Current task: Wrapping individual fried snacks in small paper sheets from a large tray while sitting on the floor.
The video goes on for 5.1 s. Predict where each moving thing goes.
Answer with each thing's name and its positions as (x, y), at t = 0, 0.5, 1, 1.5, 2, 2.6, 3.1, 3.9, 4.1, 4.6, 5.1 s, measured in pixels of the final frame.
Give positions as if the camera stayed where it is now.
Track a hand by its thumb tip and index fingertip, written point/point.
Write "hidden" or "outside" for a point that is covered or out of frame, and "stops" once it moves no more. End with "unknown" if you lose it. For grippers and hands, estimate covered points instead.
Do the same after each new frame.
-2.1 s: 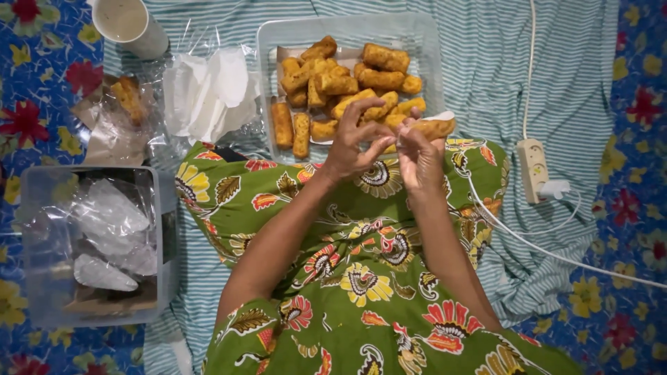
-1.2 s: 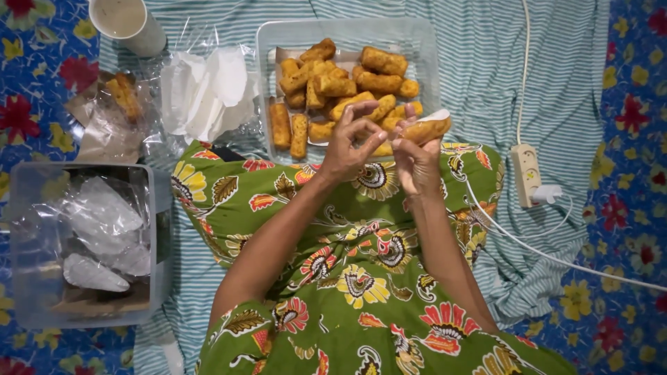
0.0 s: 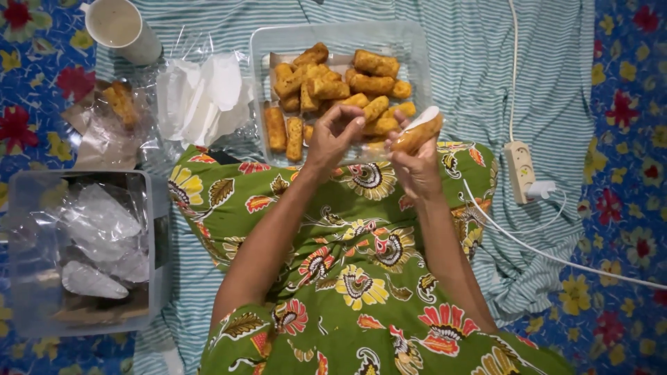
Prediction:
fried snack with white paper in clear wrapper: (418, 133) (401, 137) (402, 136) (402, 138) (405, 137) (394, 144) (391, 150) (385, 151) (384, 149) (381, 154) (378, 155)
left hand: (363, 121)/(362, 114) (377, 143)/(387, 134) (369, 141)/(389, 131) (364, 144)/(388, 136) (361, 152)/(395, 145) (360, 153)/(399, 137) (357, 149)/(394, 130) (357, 144)/(391, 144) (394, 170)/(402, 160) (381, 139)/(391, 139) (383, 136)/(393, 132)
right hand: (386, 155)/(424, 115) (374, 173)/(403, 127) (375, 168)/(407, 118) (382, 171)/(407, 120) (386, 172)/(403, 127) (383, 181)/(393, 131) (380, 184)/(394, 126) (382, 189)/(395, 130) (380, 192)/(394, 134) (374, 190)/(387, 137) (377, 193)/(391, 139)

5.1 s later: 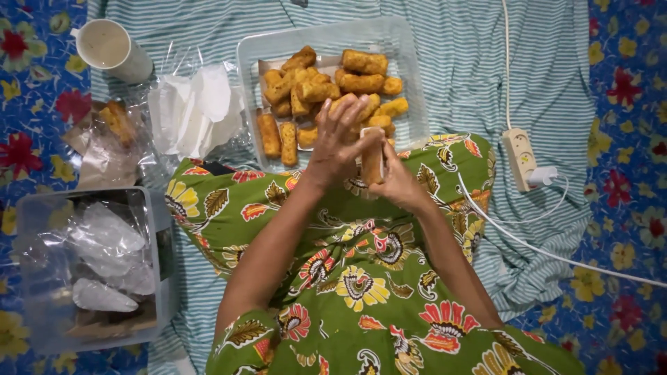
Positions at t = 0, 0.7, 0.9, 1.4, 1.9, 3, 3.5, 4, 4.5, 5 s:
fried snack with white paper in clear wrapper: (372, 156) (385, 152) (382, 154) (377, 163) (373, 171) (376, 166) (374, 173) (370, 194) stops
left hand: (373, 137)/(384, 132) (365, 138)/(384, 129) (352, 132)/(371, 117) (361, 142)/(367, 129) (348, 134)/(351, 139) (354, 131)/(361, 123) (351, 133)/(352, 139) (358, 163)/(373, 162) (357, 144)/(361, 151) (359, 159)/(367, 163)
right hand: (374, 194)/(385, 138) (381, 192)/(381, 140) (378, 195)/(376, 143) (375, 203)/(367, 149) (375, 210)/(364, 157) (377, 205)/(367, 148) (383, 209)/(364, 153) (387, 232)/(355, 176) (383, 228)/(352, 173) (384, 228)/(354, 179)

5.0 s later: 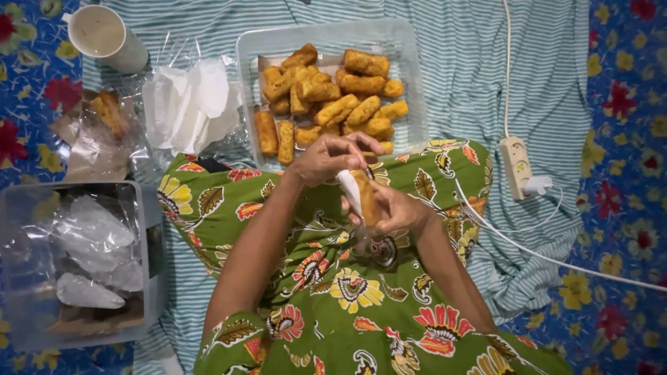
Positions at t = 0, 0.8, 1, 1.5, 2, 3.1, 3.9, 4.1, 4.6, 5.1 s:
fried snack with white paper in clear wrapper: (363, 196) (369, 192) (367, 190) (369, 188) (364, 197) (355, 204) (372, 178) (369, 179) (370, 175) (402, 136)
left hand: (357, 162)/(364, 166) (357, 163)/(360, 165) (356, 158)/(356, 162) (352, 151)/(359, 156) (356, 170)/(370, 169) (355, 171)/(360, 176) (356, 151)/(361, 148) (355, 145)/(356, 149) (358, 147)/(361, 143) (370, 160)/(365, 144)
right hand: (377, 232)/(350, 182) (381, 228)/(356, 169) (380, 226)/(357, 167) (383, 225)/(358, 167) (383, 230)/(352, 181) (373, 235)/(343, 183) (373, 215)/(359, 163) (370, 219)/(358, 170) (371, 213)/(356, 165) (379, 170)/(394, 128)

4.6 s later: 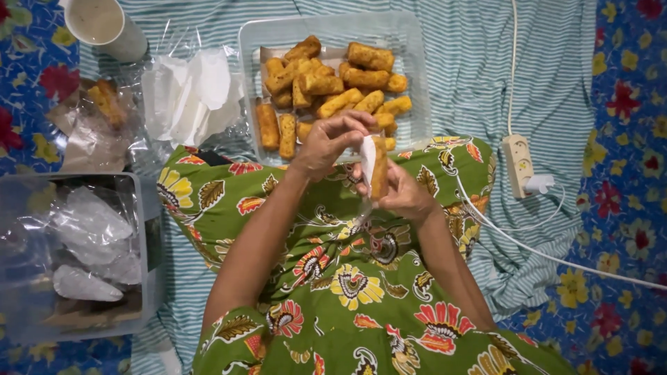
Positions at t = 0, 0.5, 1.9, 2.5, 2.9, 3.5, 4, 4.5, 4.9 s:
fried snack with white paper in clear wrapper: (376, 167) (410, 128) (401, 139) (397, 142) (396, 144) (396, 134) (393, 131) (387, 152) (377, 159)
left hand: (365, 138)/(368, 134) (377, 152)/(372, 135) (377, 153)/(377, 151) (383, 160)/(372, 150) (374, 145)/(360, 143) (382, 162)/(376, 143) (380, 158)/(374, 140) (374, 150)/(368, 135) (368, 137)/(369, 123)
right hand: (376, 206)/(363, 156) (386, 162)/(402, 119) (417, 132)/(391, 124) (409, 135)/(388, 128) (404, 140)/(390, 132) (395, 137)/(392, 122) (391, 141)/(384, 126) (385, 165)/(380, 143) (378, 175)/(370, 153)

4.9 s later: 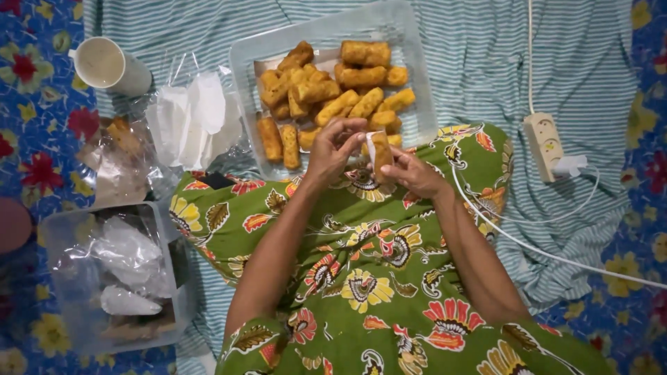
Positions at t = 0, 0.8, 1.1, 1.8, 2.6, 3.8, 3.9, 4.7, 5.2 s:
fried snack with white paper in clear wrapper: (379, 155) (379, 149) (380, 150) (379, 156) (379, 156) (378, 161) (377, 162) (376, 170) (375, 171)
left hand: (364, 135)/(363, 120) (361, 133)/(364, 132) (355, 128)/(360, 128) (350, 138)/(369, 138) (345, 143)/(368, 137) (350, 142)/(372, 135) (353, 138)/(371, 131) (362, 150)/(365, 143) (365, 150)/(365, 147)
right hand: (385, 170)/(376, 147) (383, 176)/(375, 145) (382, 178)/(375, 146) (380, 181)/(371, 151) (381, 177)/(370, 152) (381, 179)/(369, 163) (382, 182)/(368, 165) (388, 189)/(370, 177) (380, 191)/(366, 172)

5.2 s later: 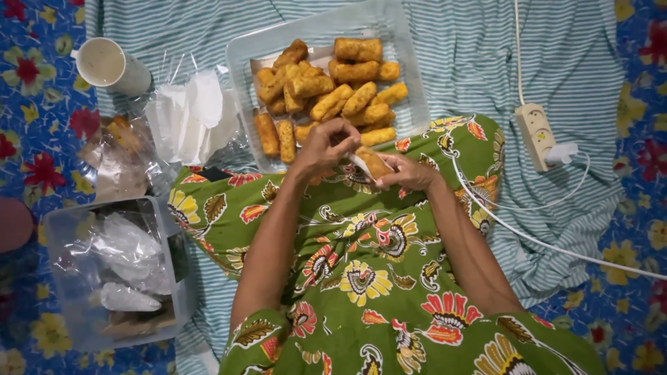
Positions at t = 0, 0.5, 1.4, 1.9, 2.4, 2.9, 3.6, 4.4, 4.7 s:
fried snack with white paper in clear wrapper: (372, 165) (377, 148) (352, 133) (344, 129) (358, 123) stops
left hand: (361, 143)/(361, 141) (362, 136)/(357, 128) (348, 109)/(340, 105) (327, 102)/(324, 104) (333, 114)/(334, 96) (339, 112)/(343, 103) (338, 107)/(342, 99) (334, 109)/(340, 108) (336, 112)/(345, 108)
right hand: (377, 185)/(363, 166) (375, 176)/(367, 143) (347, 160)/(351, 115) (341, 164)/(342, 119) (360, 147)/(357, 115) (361, 151)/(356, 120) stops

